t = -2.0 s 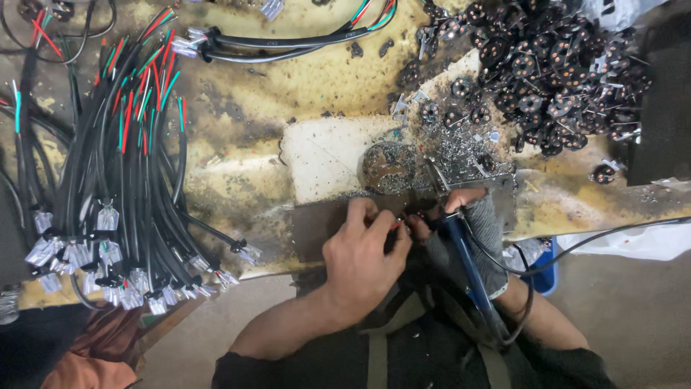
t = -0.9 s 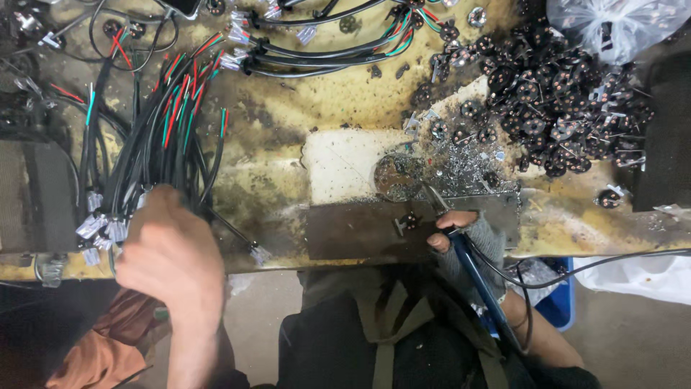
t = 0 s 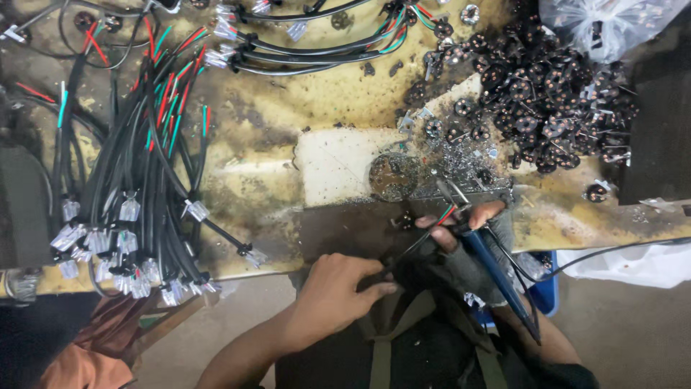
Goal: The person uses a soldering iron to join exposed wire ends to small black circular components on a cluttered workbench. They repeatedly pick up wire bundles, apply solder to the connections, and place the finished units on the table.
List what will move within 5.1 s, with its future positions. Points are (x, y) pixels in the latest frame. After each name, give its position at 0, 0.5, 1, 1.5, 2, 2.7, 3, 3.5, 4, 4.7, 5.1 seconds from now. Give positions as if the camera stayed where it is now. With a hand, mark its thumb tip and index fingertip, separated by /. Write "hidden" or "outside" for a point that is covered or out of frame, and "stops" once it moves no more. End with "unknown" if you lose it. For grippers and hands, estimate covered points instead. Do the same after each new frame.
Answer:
blue soldering iron: (484, 254) (477, 249) (463, 255) (466, 255) (464, 256) (469, 256) (468, 249) (447, 259) (446, 271) (454, 304) (476, 299)
black cable with colored wire ends: (402, 257) (387, 243) (378, 241) (386, 248) (386, 245) (374, 249) (377, 252) (351, 220) (359, 240) (371, 244) (375, 244)
small black circular component: (405, 221) (405, 221) (405, 221) (405, 221) (405, 221) (405, 221) (405, 221) (405, 221) (397, 234) (403, 231) (403, 231)
left hand: (392, 284)/(385, 266) (407, 236)/(402, 227) (396, 230)/(393, 224) (401, 248)/(405, 259) (393, 242)/(403, 223) (396, 242)/(397, 230) (401, 246)/(400, 236) (369, 206)/(367, 202) (388, 228)/(380, 228) (395, 235)/(388, 233) (400, 236)/(387, 235)
right hand: (440, 236)/(470, 224) (422, 234)/(442, 230) (412, 239)/(434, 231) (416, 244)/(443, 221) (406, 236)/(412, 234) (415, 233)/(444, 221) (415, 238)/(444, 217) (412, 248)/(431, 230) (424, 247)/(439, 230) (432, 265)/(433, 267) (438, 253)/(441, 260)

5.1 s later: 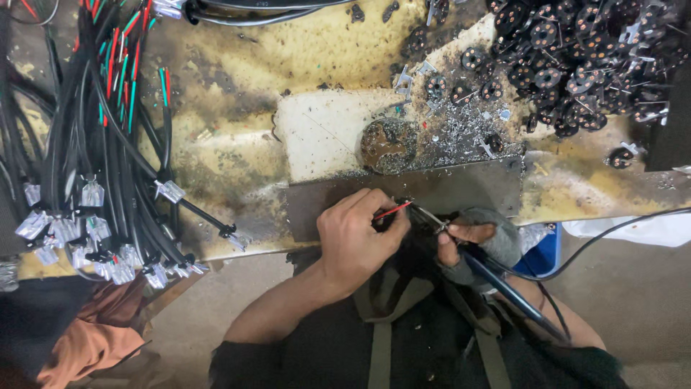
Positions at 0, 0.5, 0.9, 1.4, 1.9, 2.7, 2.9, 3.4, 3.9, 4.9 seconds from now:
blue soldering iron: (486, 272) (489, 277) (487, 280) (457, 260) (474, 252) (467, 250) (473, 238) (495, 227) (482, 234) (473, 237)
black cable with colored wire ends: (375, 220) (374, 222) (376, 221) (378, 221) (379, 220) (376, 233) (376, 230) (382, 231) (381, 231) (352, 196)
small black circular component: (407, 203) (407, 203) (407, 203) (407, 203) (407, 203) (407, 203) (407, 203) (416, 209) (405, 205) (382, 197)
left hand: (403, 210)/(388, 210) (403, 211)/(388, 210) (403, 213)/(389, 212) (403, 211)/(389, 211) (406, 214)/(389, 212) (403, 215)/(399, 206) (405, 216)/(401, 207) (406, 215)/(401, 207) (407, 215)/(403, 211) (372, 177)/(360, 186)
right hand: (445, 224)/(449, 232) (447, 235)/(452, 244) (450, 234)/(459, 237) (425, 243)/(440, 234) (427, 217)/(447, 214) (412, 214)/(413, 211) (409, 209)/(413, 207) (426, 200)/(473, 174) (411, 208)/(426, 202) (414, 225)/(454, 193)

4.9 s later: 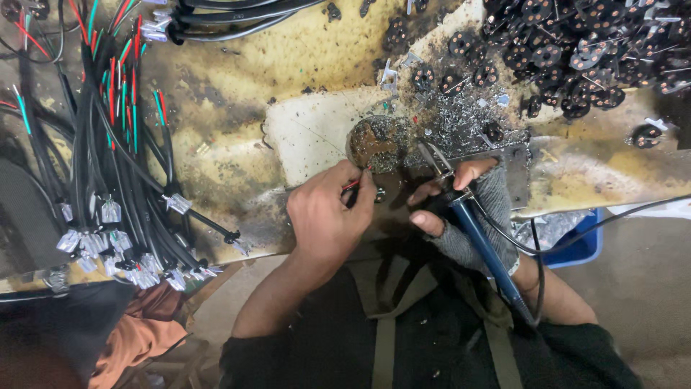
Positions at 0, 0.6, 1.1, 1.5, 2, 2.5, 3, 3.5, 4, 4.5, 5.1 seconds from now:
blue soldering iron: (475, 229) (444, 246) (451, 242) (454, 251) (497, 267) (500, 274) (500, 269) (487, 280) (502, 274) (521, 234) (483, 233)
black cable with colored wire ends: (348, 194) (365, 227) (363, 234) (371, 224) (375, 228) stops
small black circular component: (378, 193) hidden hidden hidden (395, 211) stops
left hand: (367, 173)/(354, 184) (383, 204)/(376, 212) (393, 231)/(390, 228) (388, 215)/(381, 211) (392, 217)/(380, 215) stops
right hand: (414, 219)/(454, 184) (417, 224)/(418, 207) (404, 238)/(419, 223) (417, 228)/(431, 192) (440, 238)/(448, 244) (454, 226)/(459, 232) (450, 241)/(459, 241) (462, 232)/(462, 229) (455, 232)/(464, 239) (464, 226)/(460, 203) (466, 193)/(475, 187)

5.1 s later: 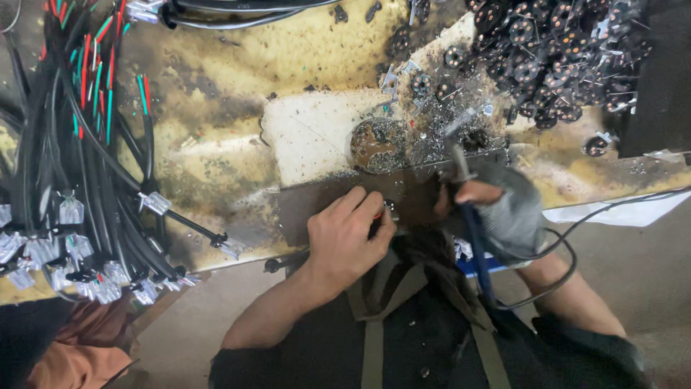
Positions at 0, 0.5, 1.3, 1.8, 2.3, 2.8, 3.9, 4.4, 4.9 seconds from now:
blue soldering iron: (474, 227) (464, 228) (455, 233) (445, 225) (440, 223) (467, 225) (470, 225) (475, 228) (464, 236)
black cable with colored wire ends: (374, 227) (373, 226) (378, 226) (349, 232) hidden hidden hidden hidden hidden
black cable with colored wire ends: (86, 128) (86, 128) (86, 128) (86, 128) (81, 118) (302, 227) (391, 227) (368, 229) (345, 200)
left hand: (388, 211)/(377, 211) (387, 211)/(375, 213) (391, 206)/(380, 209) (372, 225)/(356, 205) (161, 165)/(95, 157) (297, 218)/(291, 192) (398, 228)/(391, 225) (393, 215)/(388, 204) (362, 181)/(352, 184)
right hand: (457, 191)/(467, 185) (463, 194)/(444, 165) (406, 204)/(439, 182) (404, 204)/(432, 185) (396, 202)/(421, 183) (433, 204)/(453, 185) (407, 217)/(435, 195) (408, 219)/(411, 209) (407, 214)/(443, 194)

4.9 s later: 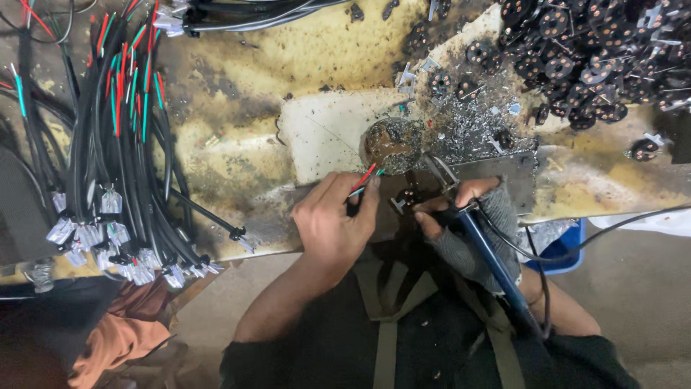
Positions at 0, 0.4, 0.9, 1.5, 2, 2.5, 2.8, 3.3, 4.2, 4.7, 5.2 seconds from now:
blue soldering iron: (482, 242) (451, 248) (467, 256) (474, 281) (478, 285) (488, 288) (515, 277) (474, 272) (472, 247) (479, 241) (476, 238)
black cable with colored wire ends: (352, 201) (363, 195) (367, 226) (375, 224) (376, 222) (376, 221) (376, 221) (378, 221) (387, 220) (382, 228) (366, 199)
small black circular component: (404, 201) (404, 201) (404, 201) (404, 201) (404, 201) (404, 201) (404, 201) (404, 201) hidden hidden (389, 194)
left hand: (374, 180)/(363, 184) (384, 183)/(368, 185) (395, 215)/(385, 214) (400, 218)/(387, 213) (401, 217)/(386, 212) (403, 217)/(388, 210) (406, 218)/(391, 213) (404, 217)/(389, 214) (403, 220)/(389, 206) (405, 212)/(401, 204) (382, 176)/(369, 187)
right hand: (422, 215)/(460, 196) (434, 204)/(416, 226) (423, 226)/(450, 205) (444, 247)/(444, 249) (452, 247)/(455, 243) (461, 243)/(467, 249) (456, 247)/(464, 245) (446, 244)/(461, 229) (442, 213)/(442, 211) (426, 201)/(451, 200) (421, 211)/(461, 196)

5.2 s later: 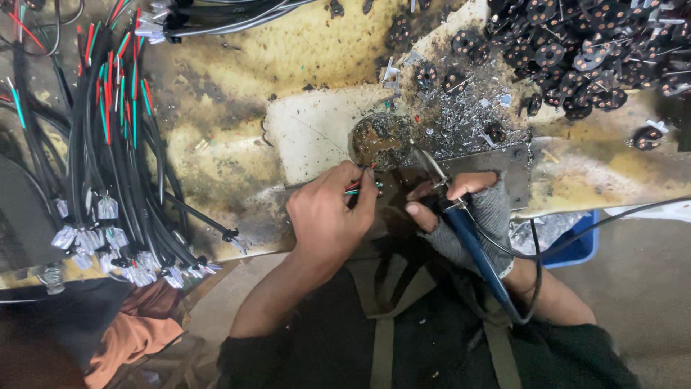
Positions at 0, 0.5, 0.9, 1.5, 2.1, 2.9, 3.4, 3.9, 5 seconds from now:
blue soldering iron: (469, 233) (457, 243) (443, 246) (456, 244) (467, 277) (519, 262) (504, 282) (520, 265) (509, 162)
black cable with colored wire ends: (351, 198) (362, 223) (370, 228) (370, 222) (381, 221) (391, 215) stops
small black circular component: (377, 191) (394, 207) hidden hidden (396, 204) stops
left hand: (371, 173)/(358, 184) (383, 200)/(376, 207) (389, 207)/(383, 204) (385, 214)/(379, 209) (394, 211)/(383, 210) stops
right hand: (413, 207)/(453, 191) (410, 225)/(432, 212) (411, 226)/(417, 208) (427, 224)/(427, 219) (446, 244)/(450, 242) (467, 229)/(472, 224) (465, 230)/(475, 228) (460, 232)/(475, 244) (473, 131)/(481, 127)

